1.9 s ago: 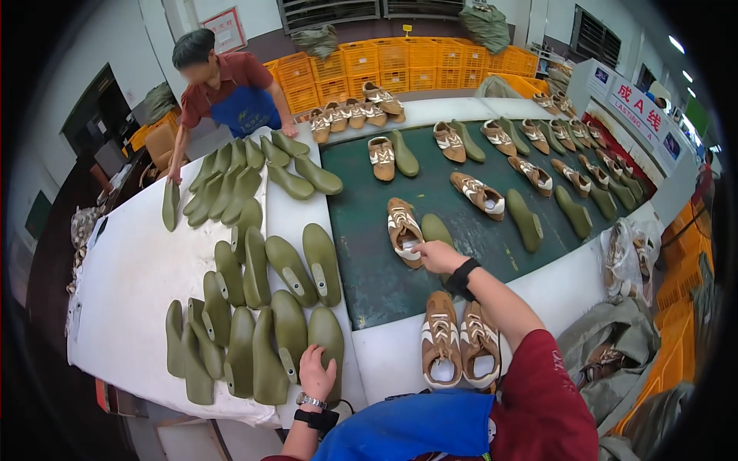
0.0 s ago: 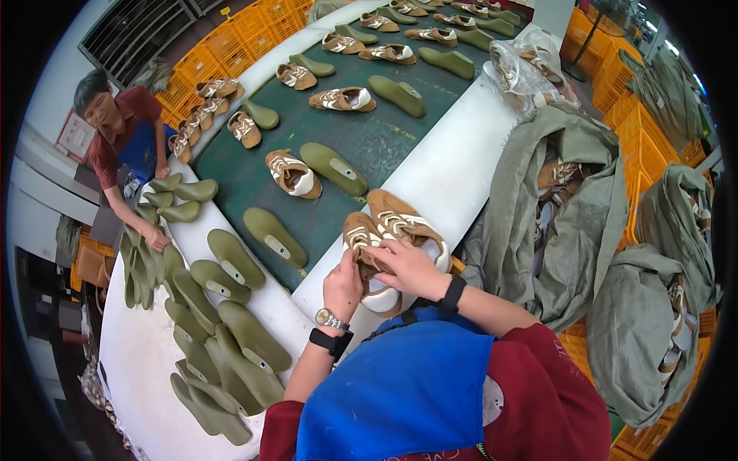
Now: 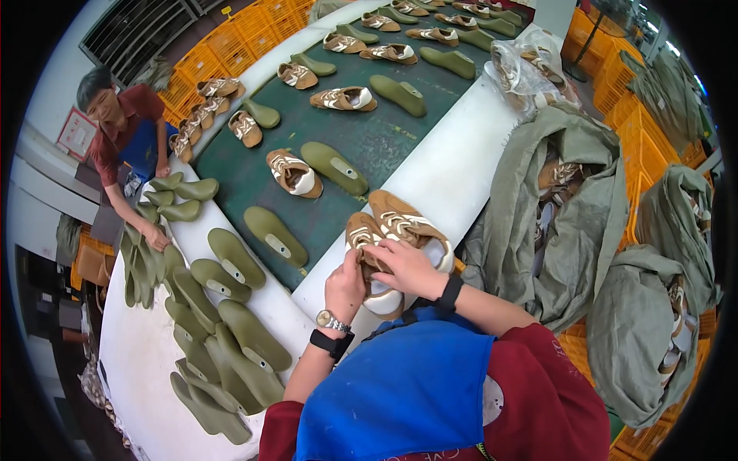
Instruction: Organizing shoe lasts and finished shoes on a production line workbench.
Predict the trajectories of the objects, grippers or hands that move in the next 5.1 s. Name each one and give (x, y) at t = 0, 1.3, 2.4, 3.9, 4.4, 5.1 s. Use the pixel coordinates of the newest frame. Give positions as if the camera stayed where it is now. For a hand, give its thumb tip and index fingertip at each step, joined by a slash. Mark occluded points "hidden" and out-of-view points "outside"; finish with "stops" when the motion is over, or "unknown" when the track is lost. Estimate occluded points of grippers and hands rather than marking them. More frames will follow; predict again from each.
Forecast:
brown and white sneaker: (371, 260) (364, 259) (322, 287) (315, 283) (320, 293) (244, 214)
left hand: (359, 267)/(355, 252) (351, 286)/(359, 278) (342, 291)/(333, 274) (332, 320)/(320, 307) (349, 341)/(331, 327) (262, 229)/(248, 227)
right hand: (379, 275)/(371, 255) (387, 260)/(381, 241) unknown

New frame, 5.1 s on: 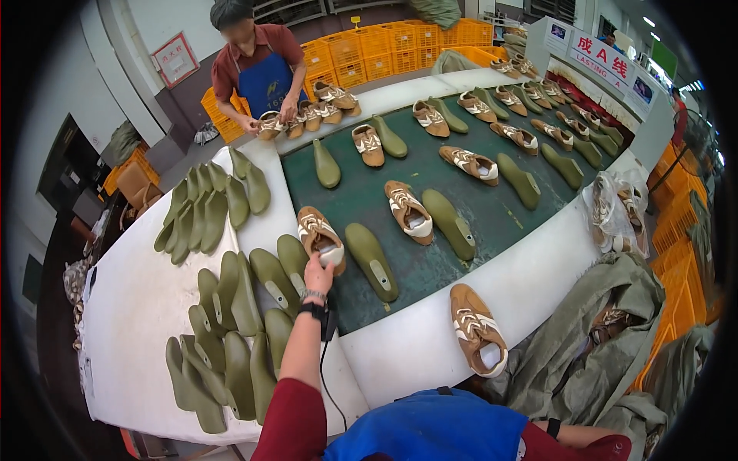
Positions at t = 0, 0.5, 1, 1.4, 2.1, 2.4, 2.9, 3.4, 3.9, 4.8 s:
brown and white sneaker: (321, 239) (342, 229) stops
brown and white sneaker: hidden hidden hidden hidden (496, 343) (516, 340) (531, 339) (495, 322) (431, 297) (273, 205)
left hand: (333, 263)/(319, 253) (368, 355)/(366, 337) (390, 384)/(398, 367) (388, 391)/(394, 374) (454, 388)/(461, 369) (453, 387)/(463, 368) (551, 356)/(555, 334) (486, 320)/(482, 306) (441, 355)/(444, 338) (470, 356)/(471, 346)
right hand: (504, 422)/(502, 417) (489, 446)/(488, 438) (493, 457)/(493, 453) (502, 367)/(506, 361) (520, 354)/(535, 344) (547, 355)/(553, 345) (594, 369)/(591, 356) (597, 341)/(587, 339) (465, 393)/(460, 373) (539, 354)/(540, 354)

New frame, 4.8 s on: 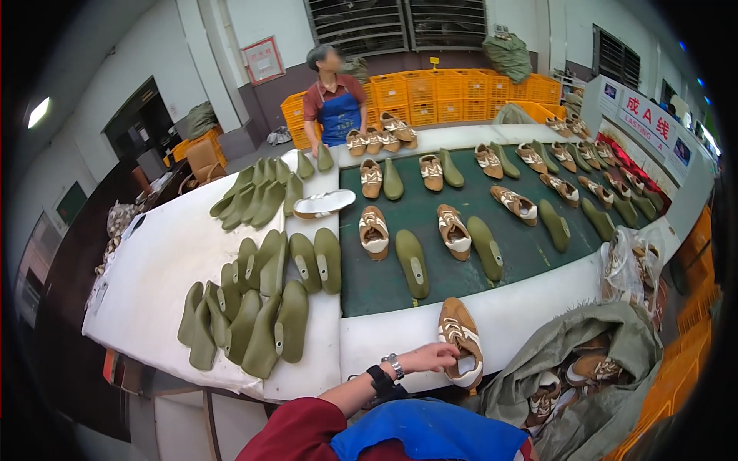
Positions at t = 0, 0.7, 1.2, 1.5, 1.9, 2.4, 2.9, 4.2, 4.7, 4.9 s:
brown and white sneaker: (544, 398) (543, 397) (566, 395) (571, 393) (522, 386) (502, 356) (398, 300) (326, 225) stops
left hand: (454, 362)/(459, 355) (433, 385)/(435, 374) (424, 387)/(431, 375) (465, 384)/(477, 361) (472, 348)/(474, 350) (438, 346)/(437, 319) (374, 317)/(387, 316) (460, 382)/(478, 370) (446, 382)/(463, 373) (446, 382)/(464, 372)
right hand: (532, 399)/(533, 400) (522, 398)/(532, 387) (561, 394)/(552, 398) (608, 419)/(607, 391) (565, 410)/(545, 386) (504, 395)/(500, 364) (471, 376)/(472, 355) (559, 386)/(556, 380) (516, 415)/(511, 419) (515, 414)/(507, 421)

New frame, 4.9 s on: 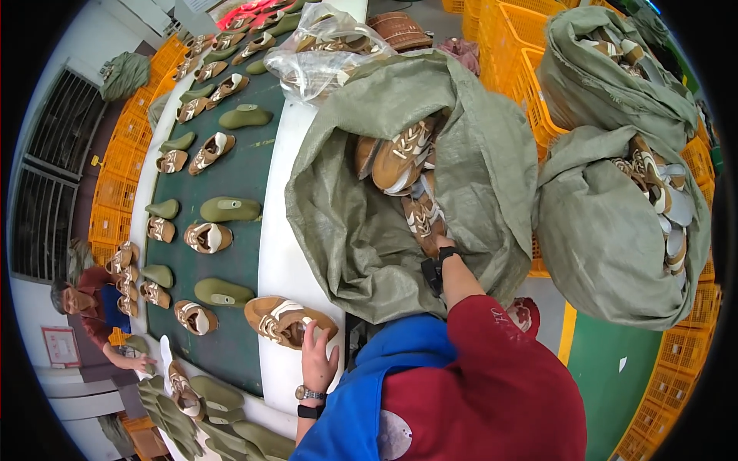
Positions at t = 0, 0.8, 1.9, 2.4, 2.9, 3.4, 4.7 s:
brown and white sneaker: (426, 217) (408, 250) (272, 315) (172, 370) stops
brown and white sneaker: hidden hidden hidden hidden hidden (442, 204) (354, 274)
gray-green woven sack: (412, 184) (412, 184) (412, 184) (412, 184) (440, 175) (426, 188) (405, 209)
left hand: (335, 349)/(329, 332) (316, 355)/(293, 332) (256, 387)/(250, 370) (188, 418)/(192, 419) (323, 368)/(310, 348) (324, 367)/(312, 347) (312, 352)/(277, 325)
right hand: (432, 234)/(438, 241) (464, 325)/(453, 315) (293, 370)/(277, 343) (322, 325)/(313, 312) (456, 255)/(461, 252) (532, 166)/(552, 153) (363, 319)/(355, 299)

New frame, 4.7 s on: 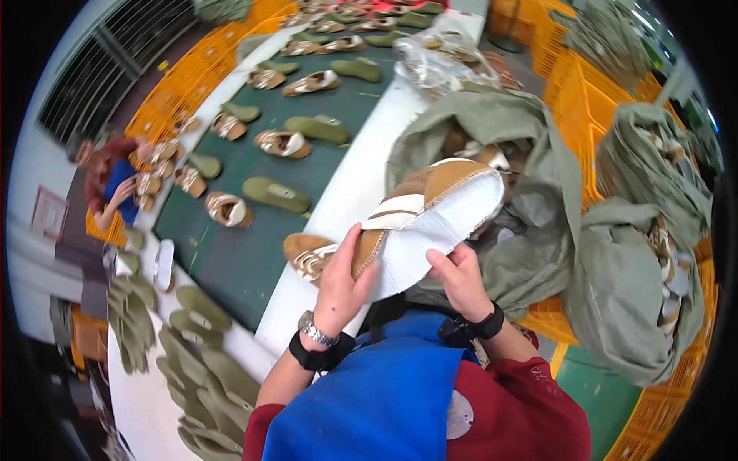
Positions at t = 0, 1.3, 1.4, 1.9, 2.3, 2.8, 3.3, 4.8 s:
brown and white sneaker: (424, 225) (247, 296) (235, 292) (157, 292) stops
brown and white sneaker: hidden hidden hidden hidden hidden (506, 244) (498, 247) (311, 305)
left hand: (373, 269)/(356, 229) (248, 316)/(257, 303) (226, 317)/(234, 304) (174, 319)/(181, 318) (232, 310)/(233, 301) (305, 295)/(305, 285) (328, 299)/(328, 285) (268, 296)/(277, 283)
right hand: (436, 250)/(430, 236) (291, 339)/(263, 333) (293, 336)/(267, 324) (360, 284)/(347, 269) (485, 233)/(485, 231) (523, 240)/(528, 240) (501, 248)/(512, 247) (329, 327)/(322, 327)

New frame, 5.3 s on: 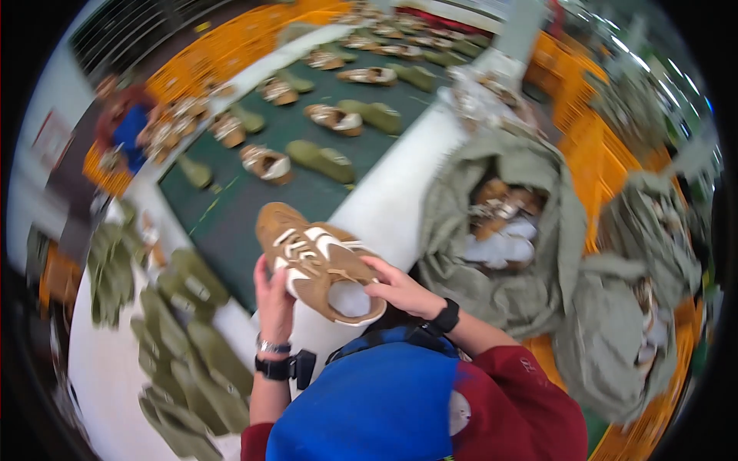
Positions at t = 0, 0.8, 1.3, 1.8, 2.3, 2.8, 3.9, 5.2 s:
brown and white sneaker: (325, 273) (469, 292) hidden hidden hidden hidden hidden hidden
brown and white sneaker: hidden (499, 212) (488, 221) (361, 251) (319, 271) (296, 272) (320, 285) (316, 282)
left hand: (281, 269)/(270, 255) (340, 281)/(337, 272) (347, 290)/(342, 278) (315, 272)/(311, 261) (243, 277)/(244, 262) (295, 299)/(275, 279) (287, 306)/(254, 280) (314, 295)/(315, 276)
right hand: (365, 290)/(357, 260) (484, 227)/(491, 223) (481, 238)/(475, 227) (447, 286)/(439, 286) (359, 284)/(335, 268) (326, 291)/(313, 276) (339, 310)/(336, 316) (329, 288)/(324, 273)

